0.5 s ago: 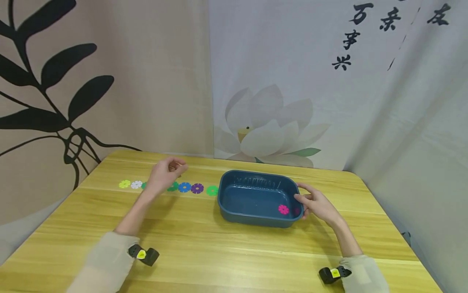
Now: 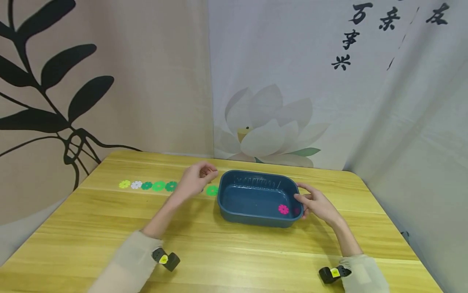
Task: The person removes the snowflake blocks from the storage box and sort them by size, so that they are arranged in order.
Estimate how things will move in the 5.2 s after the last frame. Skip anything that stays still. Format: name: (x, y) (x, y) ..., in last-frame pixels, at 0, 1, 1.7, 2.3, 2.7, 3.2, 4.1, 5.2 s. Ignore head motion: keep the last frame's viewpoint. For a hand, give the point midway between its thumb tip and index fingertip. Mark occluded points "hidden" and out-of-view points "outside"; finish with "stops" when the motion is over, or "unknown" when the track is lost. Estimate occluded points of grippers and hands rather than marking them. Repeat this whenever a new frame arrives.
pink snowflake block: (284, 209) (284, 209) (284, 209) (284, 209) (282, 212) (281, 203) (252, 183) (186, 174)
left hand: (213, 173) (258, 197) (275, 200) (281, 206) (278, 211) (278, 201) (249, 181) (182, 172)

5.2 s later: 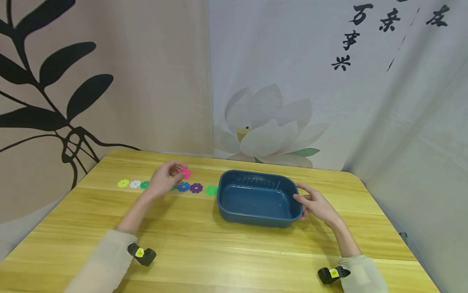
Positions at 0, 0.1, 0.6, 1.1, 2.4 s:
pink snowflake block: (185, 173) (178, 174) (145, 176) (116, 177) (114, 181)
left hand: (181, 172) (174, 172) (142, 173) (112, 173) (105, 180)

